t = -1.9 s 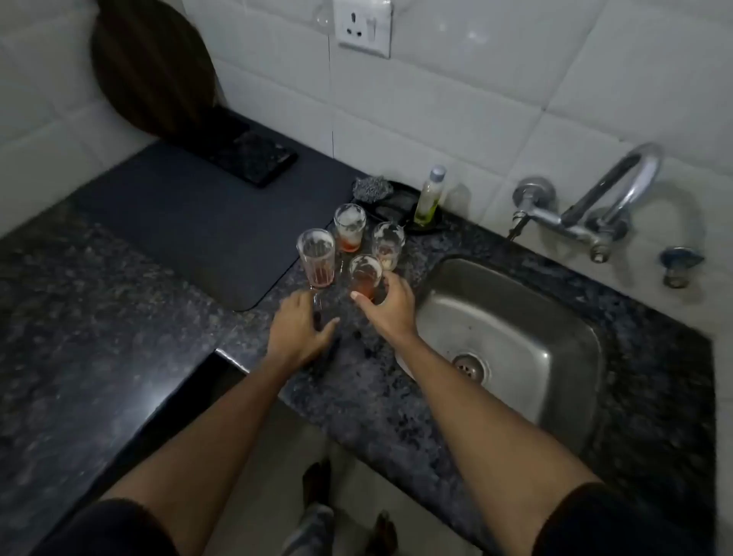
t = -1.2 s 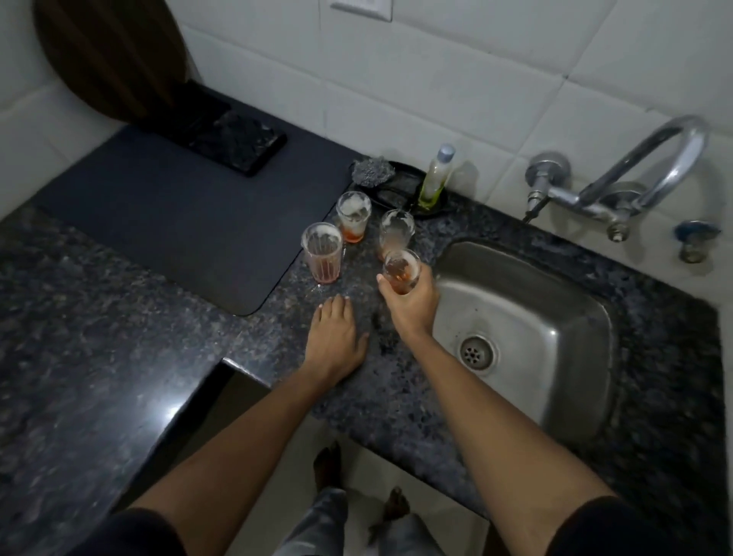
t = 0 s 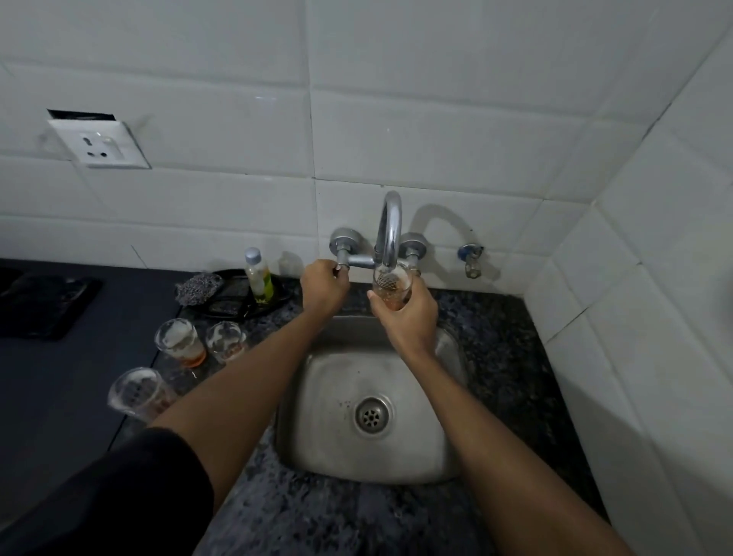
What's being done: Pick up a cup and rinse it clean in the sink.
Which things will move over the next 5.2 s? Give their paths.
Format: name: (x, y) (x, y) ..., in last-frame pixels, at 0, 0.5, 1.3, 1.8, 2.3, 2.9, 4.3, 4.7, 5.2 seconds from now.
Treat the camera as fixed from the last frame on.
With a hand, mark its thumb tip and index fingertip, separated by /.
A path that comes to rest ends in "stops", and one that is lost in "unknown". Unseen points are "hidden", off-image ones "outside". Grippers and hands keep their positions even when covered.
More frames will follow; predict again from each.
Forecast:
small clear glass cup: (392, 285) (389, 290) (376, 293) (375, 291) (377, 291) (374, 290) (380, 290) (376, 293) (376, 300)
left hand: (344, 267)/(338, 287) (343, 266)/(337, 284) (371, 280)/(391, 284) (377, 272)/(393, 279) (379, 274)/(391, 283) (375, 272)/(390, 280) (381, 272)/(391, 282) (379, 278)/(389, 285) (369, 282)/(378, 288)
right hand: (370, 292)/(393, 276) (367, 296)/(391, 280) (378, 301)/(392, 275) (377, 298)/(378, 296) (374, 302)/(374, 298) (372, 290)/(371, 292) (373, 306)/(371, 305) (370, 310)/(362, 305) (376, 290)/(397, 281)

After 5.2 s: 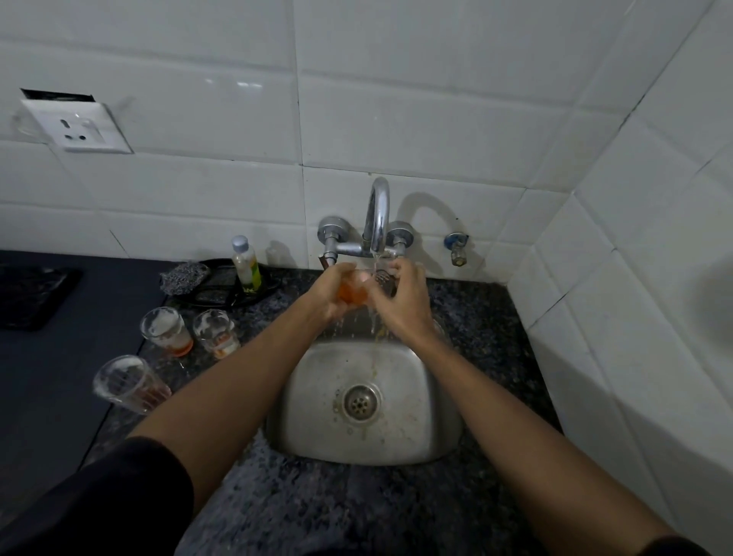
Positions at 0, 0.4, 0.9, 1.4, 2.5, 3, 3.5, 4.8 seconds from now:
left hand: (357, 268)/(367, 275) (360, 269)/(358, 270) (361, 270)/(353, 262) (350, 261)/(361, 273) (364, 260)/(361, 274) (355, 259)/(363, 267) (358, 257)/(370, 279) (366, 261)/(373, 273)
right hand: (364, 276)/(385, 267) (356, 304)/(370, 293) (348, 314)/(363, 293) (375, 294)/(362, 272) (366, 285)/(359, 270) (374, 274)/(370, 263) (363, 283)/(359, 270) (381, 280)/(373, 262)

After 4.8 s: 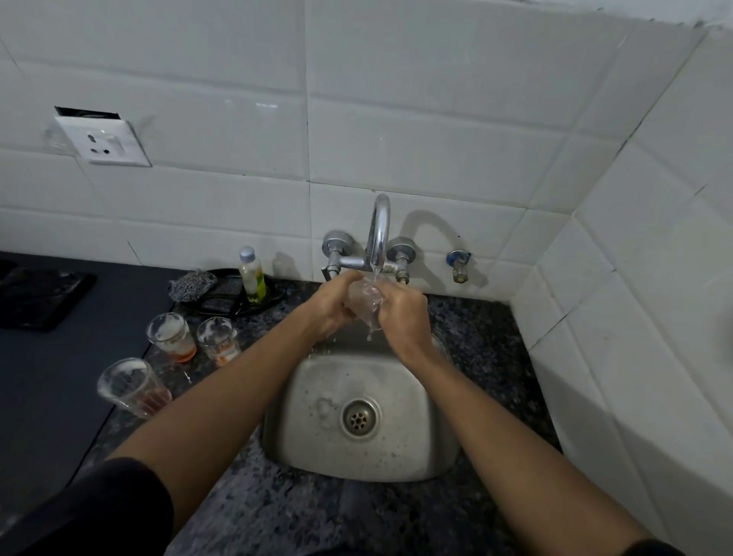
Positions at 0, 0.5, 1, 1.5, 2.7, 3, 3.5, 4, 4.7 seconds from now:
small clear glass cup: (364, 298) (374, 315) (379, 322) (376, 310) (379, 304) (378, 305) (376, 310) (379, 306) (366, 305)
left hand: (367, 274)/(374, 286) (358, 292)/(365, 282) (357, 327)/(380, 289) (368, 315)/(380, 289) (361, 309)/(378, 286) (360, 312)/(380, 287) (360, 314)/(377, 291) (371, 335)/(373, 303) (364, 296)/(377, 298)
right hand: (381, 293)/(373, 275) (382, 312)/(368, 300) (372, 317)/(381, 316) (361, 322)/(382, 293) (365, 306)/(378, 296) (363, 317)/(383, 295) (366, 301)/(372, 306) (364, 315)/(382, 296) (370, 309)/(377, 288)

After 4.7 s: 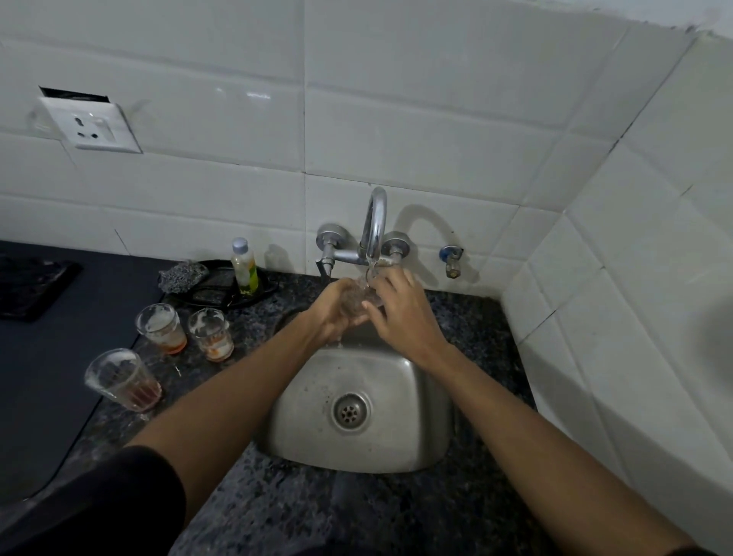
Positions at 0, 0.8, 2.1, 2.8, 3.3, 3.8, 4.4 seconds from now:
right hand: (365, 302)/(372, 280) (367, 316)/(365, 309) (363, 315)/(362, 314) (358, 309)/(365, 306) (372, 309)/(365, 305) (365, 310)/(364, 301) (369, 305)/(363, 297)

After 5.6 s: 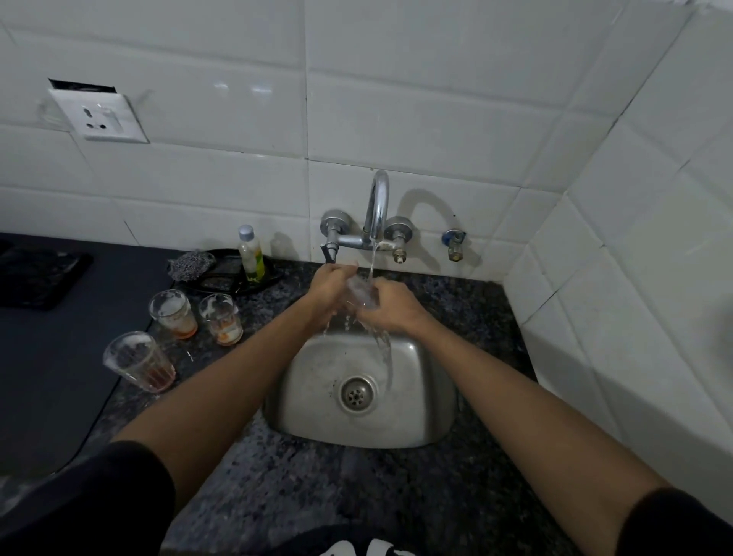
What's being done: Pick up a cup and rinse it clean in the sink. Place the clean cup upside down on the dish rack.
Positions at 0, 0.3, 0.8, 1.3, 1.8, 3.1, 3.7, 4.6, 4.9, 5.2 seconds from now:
small clear glass cup: (362, 293) (364, 294) (362, 292) (365, 290) (367, 291) (362, 294) (362, 306) (194, 313) (67, 297) (4, 255)
left hand: (354, 265)/(354, 278) (335, 258)/(332, 267) (333, 249)/(327, 261) (333, 249)/(326, 263) (330, 261)/(330, 259) (323, 281)/(317, 266) (318, 303)/(313, 280) (111, 352)/(81, 330) (12, 354)/outside outside
right hand: (348, 310)/(367, 302) (353, 308)/(371, 300) (350, 308)/(362, 288) (352, 305)/(362, 274) (355, 307)/(364, 276) (339, 300)/(365, 271) (337, 309)/(372, 285) (152, 335)/(197, 294) (15, 317)/(73, 277) outside/(10, 237)

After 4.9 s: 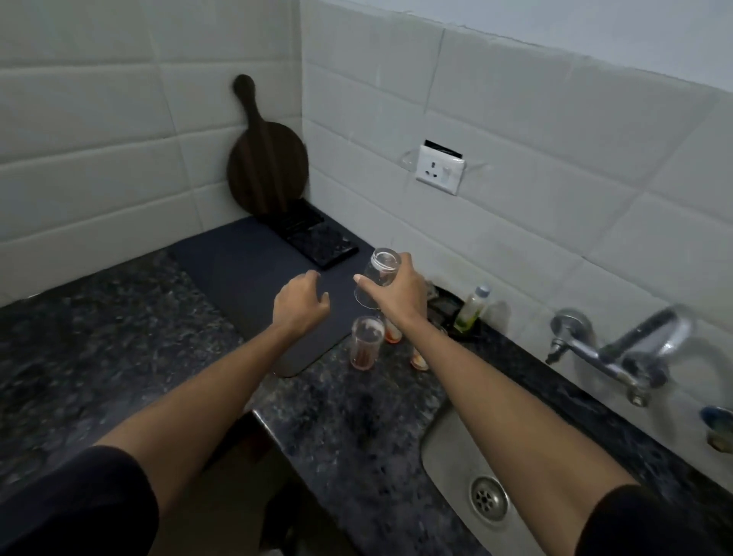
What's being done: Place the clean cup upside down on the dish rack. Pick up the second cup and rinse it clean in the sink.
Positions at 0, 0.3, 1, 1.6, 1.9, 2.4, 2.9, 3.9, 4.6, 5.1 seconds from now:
small clear glass cup: (377, 276) (343, 231) (329, 222) stops
tall ribbed glass cup: (365, 343) (365, 343) (365, 343) (365, 343) (365, 343) (365, 343) (379, 349) (601, 393) (596, 395) (586, 396)
left hand: (328, 292)/(316, 274) (301, 277)/(291, 260) (299, 273)/(285, 256) (299, 272)/(284, 256) (302, 279)/(291, 265) (334, 340)/(326, 321) (348, 355)/(345, 331) (569, 353)/(555, 350) (559, 347)/(550, 353) (574, 367)/(558, 392)
right hand: (355, 274)/(387, 265) (322, 224)/(352, 222) (314, 217)/(336, 215) (312, 221)/(336, 216) (333, 226)/(354, 220) (339, 317)/(359, 308) (365, 359)/(385, 324) (585, 379)/(616, 372) (582, 382)/(622, 375) (582, 390)/(621, 378)

